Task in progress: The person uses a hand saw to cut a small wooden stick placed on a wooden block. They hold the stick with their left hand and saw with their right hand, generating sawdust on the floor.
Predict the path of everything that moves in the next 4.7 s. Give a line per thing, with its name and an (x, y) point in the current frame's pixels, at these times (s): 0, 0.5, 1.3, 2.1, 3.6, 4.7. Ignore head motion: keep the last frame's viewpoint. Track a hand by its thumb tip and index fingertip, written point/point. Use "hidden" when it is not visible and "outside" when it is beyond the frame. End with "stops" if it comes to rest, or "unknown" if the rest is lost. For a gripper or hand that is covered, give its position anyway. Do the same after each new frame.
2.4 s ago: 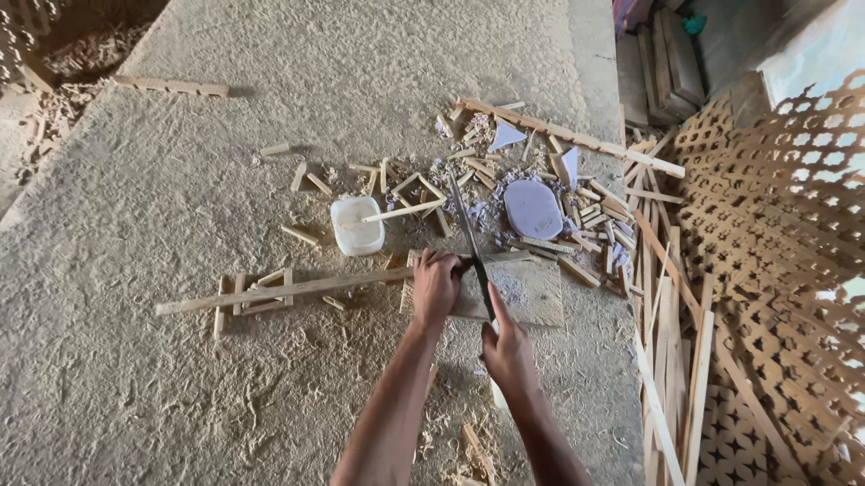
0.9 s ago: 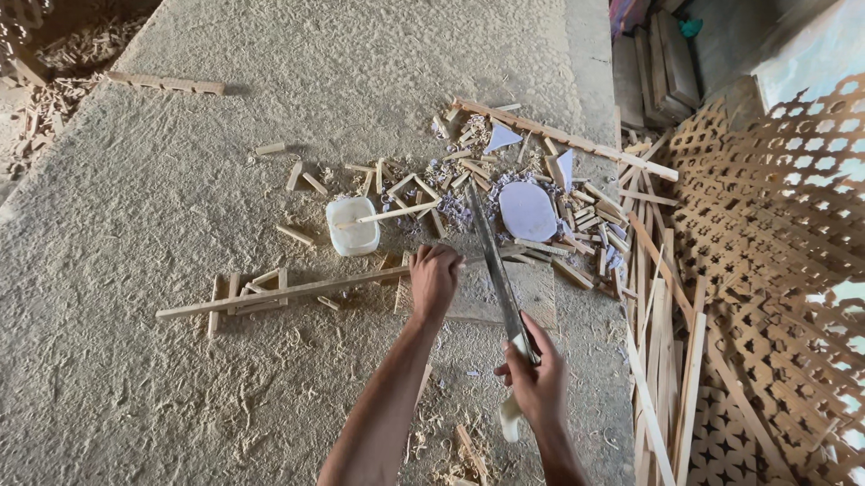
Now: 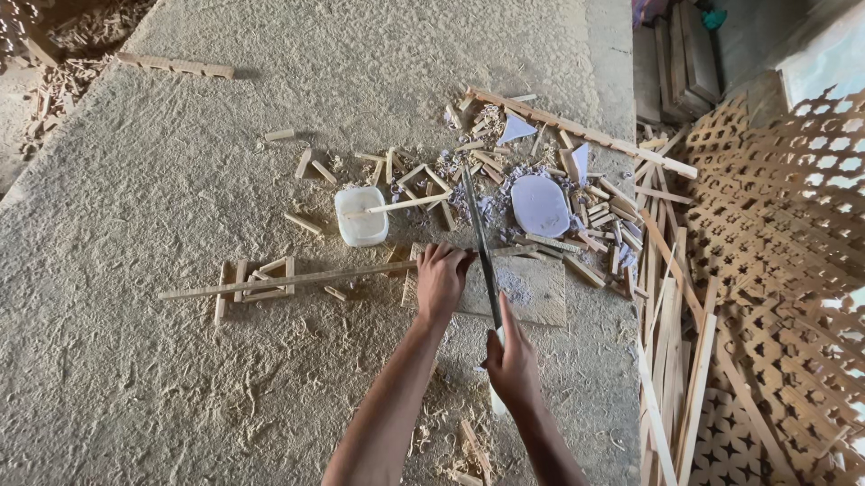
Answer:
hand saw with white handle: (489, 281) (488, 280) (493, 297) (497, 300) (491, 279) (498, 287)
right hand: (489, 334)/(505, 298) (491, 330)/(505, 294) (501, 354)/(509, 314) (501, 352)/(513, 316) (491, 328)/(503, 288) (503, 337)/(516, 298)

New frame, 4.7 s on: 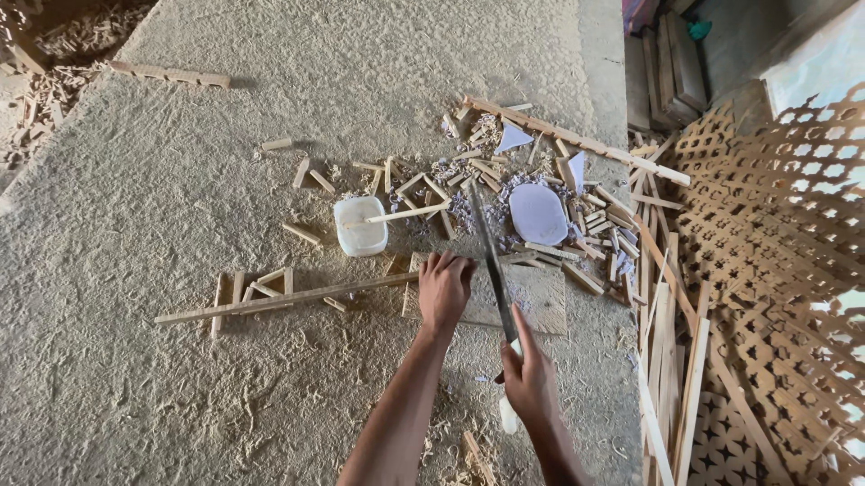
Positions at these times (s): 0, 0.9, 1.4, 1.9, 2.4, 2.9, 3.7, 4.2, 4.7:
hand saw with white handle: (500, 297) (496, 288) (505, 321) (499, 309) (521, 346) (545, 320) (502, 295) (504, 314) (501, 298)
right hand: (505, 348)/(518, 308) (495, 347)/(510, 300) (515, 377)/(525, 338) (503, 361)/(517, 324) (529, 407)/(550, 360) (560, 385)/(574, 331) (507, 341)/(514, 318) (512, 367)/(505, 379) (506, 339)/(499, 345)

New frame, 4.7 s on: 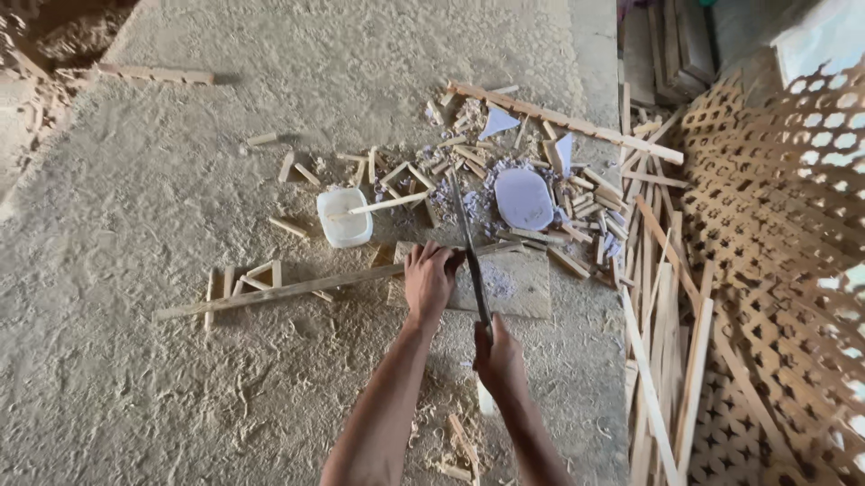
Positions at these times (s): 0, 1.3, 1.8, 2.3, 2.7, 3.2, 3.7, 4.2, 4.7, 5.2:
hand saw with white handle: (477, 283) (474, 277) (487, 326) (507, 344) (541, 328) (551, 303) (534, 309) (523, 290) (478, 280) (474, 271)
right hand: (482, 323)/(477, 329) (476, 320)/(488, 301) (495, 386)/(495, 383) (510, 425)/(526, 378) (580, 394)/(591, 333) (595, 371)/(617, 305) (574, 365)/(565, 350) (530, 347)/(532, 326) (484, 330)/(497, 304) (480, 320)/(483, 281)

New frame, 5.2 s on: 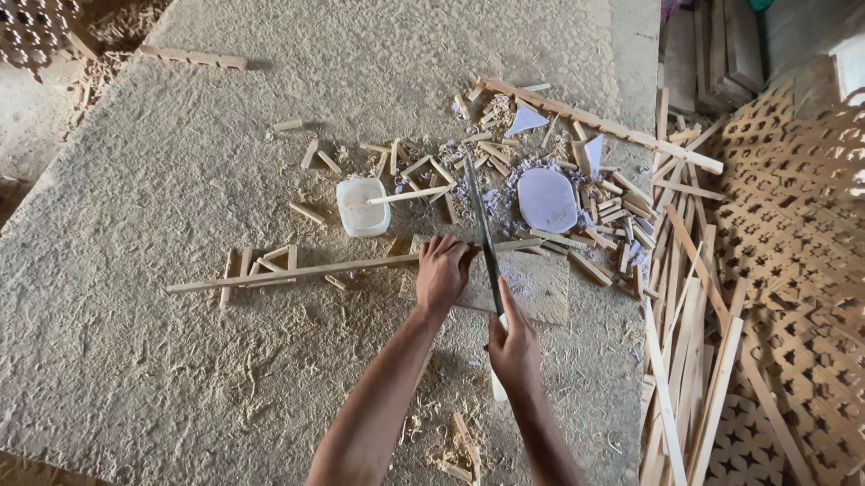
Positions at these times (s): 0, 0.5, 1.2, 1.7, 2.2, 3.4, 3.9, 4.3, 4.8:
hand saw with white handle: (492, 270) (492, 270) (504, 300) (517, 314) (505, 297) (511, 316) (512, 300) (499, 286) (499, 288)
right hand: (494, 321)/(501, 281) (495, 319)/(501, 278) (504, 359)/(526, 320) (515, 355)/(543, 309) (508, 353)/(522, 317) (515, 371)/(532, 331) (514, 347)/(531, 313) (499, 332)/(512, 301) (501, 332)/(516, 303)

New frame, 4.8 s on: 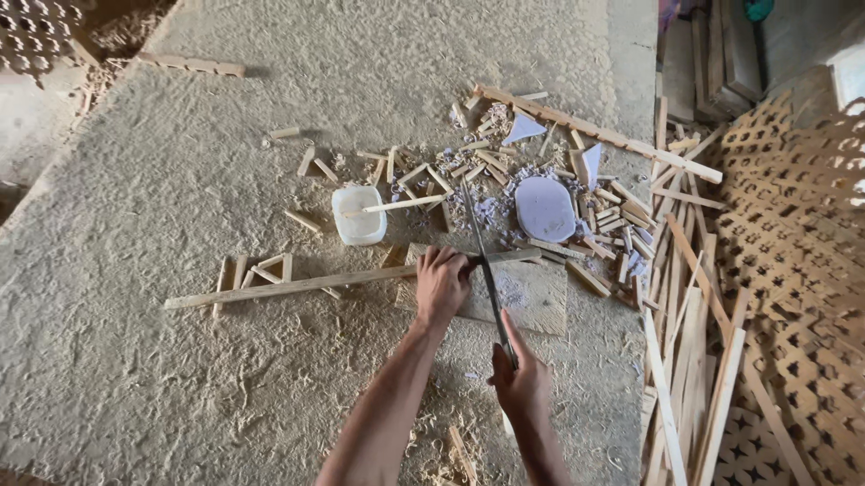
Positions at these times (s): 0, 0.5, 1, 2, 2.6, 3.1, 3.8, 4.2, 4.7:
hand saw with white handle: (493, 300) (507, 341) (522, 356) (527, 352) (534, 311) (500, 293) (490, 285) (491, 291) (497, 296)
right hand: (495, 346)/(510, 316) (519, 408)/(528, 372) (529, 424)/(551, 372) (538, 421)/(559, 365) (545, 379)/(557, 342) (507, 352)/(522, 321) (487, 339)/(503, 301) (487, 348)/(507, 308) (497, 342)/(511, 296)

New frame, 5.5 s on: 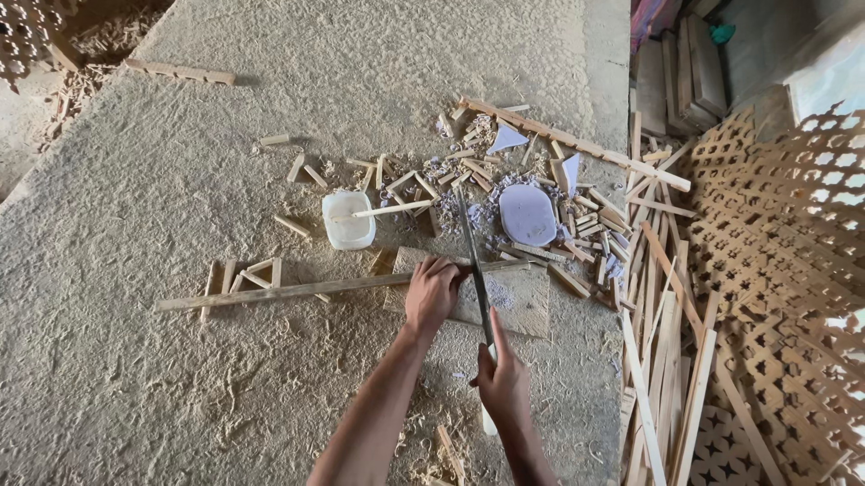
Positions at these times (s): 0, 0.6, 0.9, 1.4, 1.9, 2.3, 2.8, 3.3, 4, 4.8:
hand saw with white handle: (482, 300) (487, 304) (490, 305) (487, 307) (499, 337) (521, 327) (516, 304) (489, 299) (483, 286) (487, 294)
left hand: (467, 276)/(460, 277) (462, 275)/(460, 271) (462, 271)/(460, 273) (462, 274)/(458, 271) (467, 274)/(462, 270) (467, 268)/(466, 268) (457, 263)/(458, 269) (467, 264)/(462, 259) stops
right hand: (480, 352)/(496, 314) (485, 352)/(502, 314) (492, 347)/(504, 303) (488, 353)/(503, 318) (500, 400)/(521, 359) (535, 374)/(551, 320) (527, 360)/(546, 314) (495, 356)/(508, 319) (481, 338)/(498, 305) (485, 345)/(502, 309)

